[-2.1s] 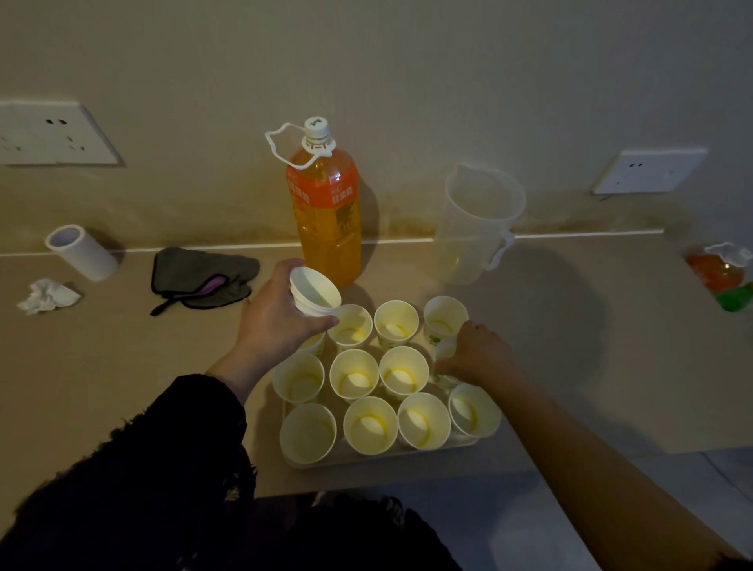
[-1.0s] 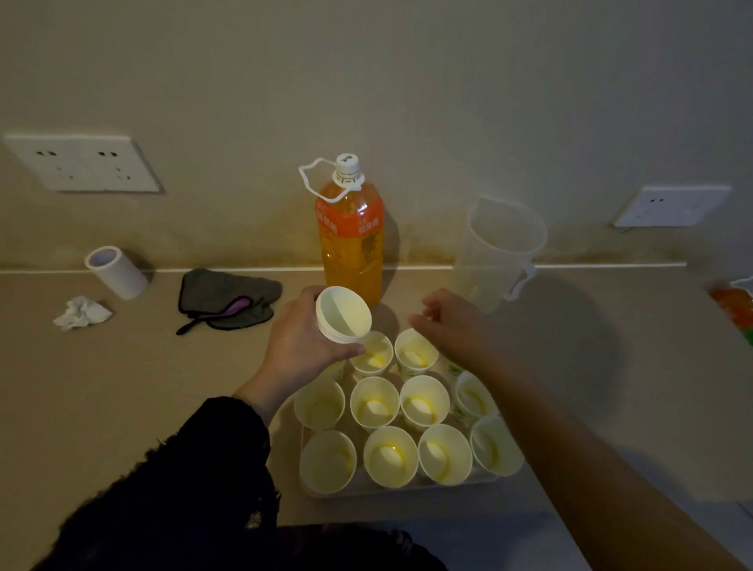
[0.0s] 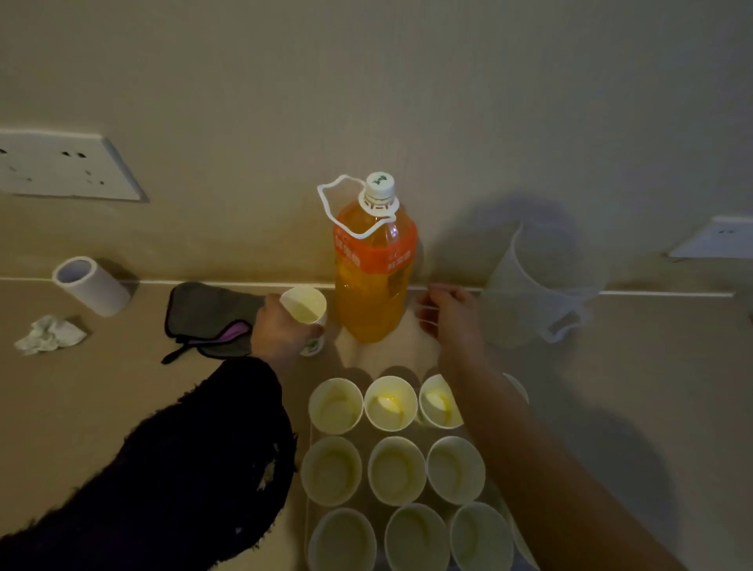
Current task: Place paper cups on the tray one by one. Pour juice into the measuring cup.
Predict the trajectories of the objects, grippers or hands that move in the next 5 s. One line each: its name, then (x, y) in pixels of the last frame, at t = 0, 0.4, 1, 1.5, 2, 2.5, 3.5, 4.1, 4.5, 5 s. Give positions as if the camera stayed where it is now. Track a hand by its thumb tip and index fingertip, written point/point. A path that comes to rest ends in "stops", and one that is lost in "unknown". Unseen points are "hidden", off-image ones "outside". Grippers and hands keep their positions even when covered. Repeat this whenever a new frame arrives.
stack of white paper cups: (305, 314) (306, 295) stops
clear plastic measuring jug: (538, 288) (538, 288) (538, 288) (543, 285) (508, 291) (489, 298) (479, 311) stops
left hand: (326, 328)/(287, 303) (325, 308)/(288, 285) (315, 294)/(267, 249) (371, 283)/(319, 240) (364, 293)/(311, 251) (353, 290)/(306, 245) (396, 266)/(361, 219) (405, 247)/(373, 205) stops
right hand: (434, 291)/(429, 291) (436, 308)/(433, 306) (451, 300)/(450, 294) (531, 287)/(538, 279) (505, 290)/(507, 289) (503, 306)/(501, 309) (356, 174)/(370, 166) (373, 174)/(385, 157) (394, 201)/(378, 182) (376, 178)/(370, 170)

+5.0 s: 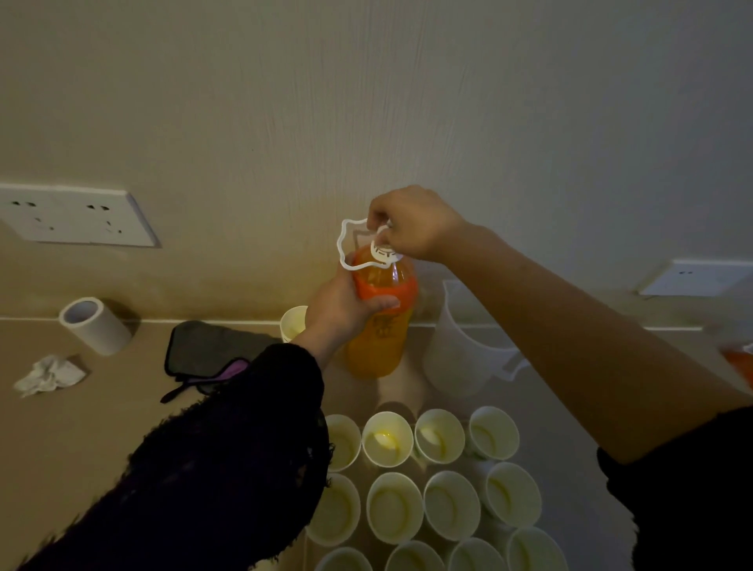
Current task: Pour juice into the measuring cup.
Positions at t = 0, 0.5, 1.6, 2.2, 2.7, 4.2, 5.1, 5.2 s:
large orange juice bottle: (381, 310) (380, 309) (384, 311) (395, 326) (395, 326) (387, 306) (385, 312) (384, 316)
white bottle cap: (384, 233) (387, 235) (413, 203) (403, 279) (340, 292) (311, 385) (310, 407) (310, 407)
left hand: (401, 295)/(369, 253) (402, 296)/(368, 253) (403, 299)/(362, 252) (420, 286)/(378, 222) (359, 287)/(313, 253) (316, 382)/(297, 356) (288, 367)/(281, 380) (291, 357)/(289, 369)
right hand: (374, 230)/(369, 222) (387, 235)/(370, 223) (416, 207)/(400, 203) (413, 280)/(381, 275) (402, 232)/(413, 214) (359, 276)/(395, 211) (349, 281)/(391, 223) (350, 264)/(400, 219)

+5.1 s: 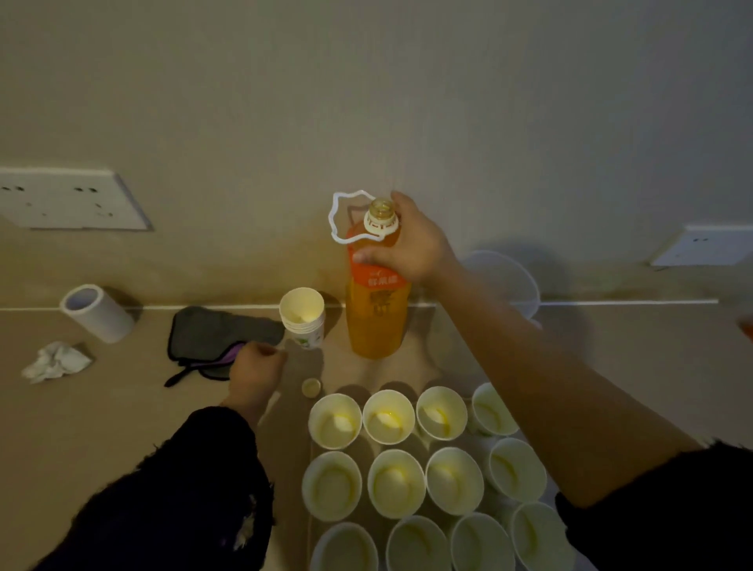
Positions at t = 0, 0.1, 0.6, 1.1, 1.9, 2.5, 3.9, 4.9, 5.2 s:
large orange juice bottle: (379, 286) (377, 289) (368, 295) (376, 284) (407, 274) (440, 256) (420, 286) (417, 300) (411, 303)
left hand: (287, 348)/(281, 361) (290, 338)/(288, 349) (317, 289)/(334, 288) (348, 298)/(355, 295) (404, 297)/(362, 275) (442, 301)/(415, 238) (446, 314)/(393, 246) (413, 338)/(391, 249) (398, 342)/(389, 253)
right hand: (342, 255)/(385, 196) (342, 238)/(394, 191) (324, 235)/(341, 214) (360, 195)/(362, 212) (406, 131)/(404, 138) (447, 38)/(505, 38) (407, 241)/(418, 215) (419, 295)/(446, 214) (413, 298)/(447, 226)

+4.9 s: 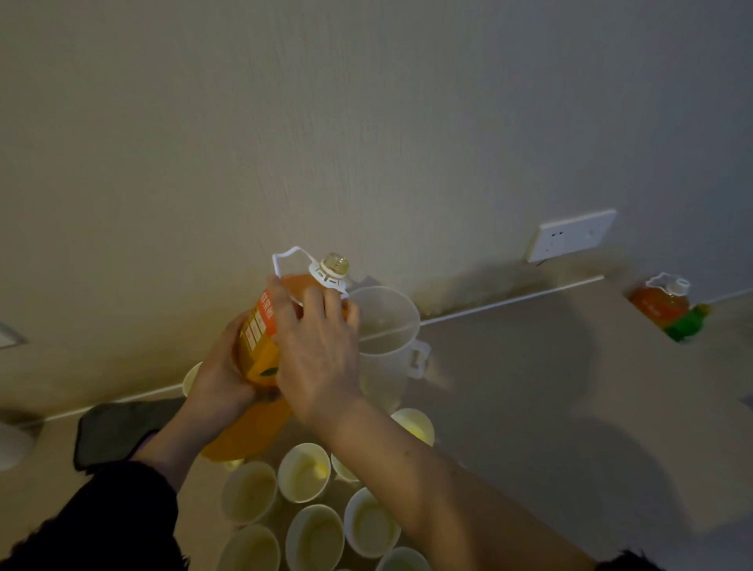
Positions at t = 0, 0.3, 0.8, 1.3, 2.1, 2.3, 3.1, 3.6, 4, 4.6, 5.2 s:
large orange juice bottle: (278, 359) (279, 362) (278, 368) (266, 377) stops
left hand: (294, 392)/(261, 311) (285, 399)/(263, 314) (282, 403)/(268, 319) (271, 413)/(262, 324) (270, 414)/(263, 324) (266, 412)/(261, 322) (263, 408)/(264, 319) (269, 409)/(269, 320) stops
right hand: (283, 353)/(283, 275) (282, 356)/(293, 284) (292, 345)/(304, 286) (292, 335)/(305, 287) (293, 333)/(309, 284) (294, 331)/(311, 284) (302, 327)/(319, 281) stops

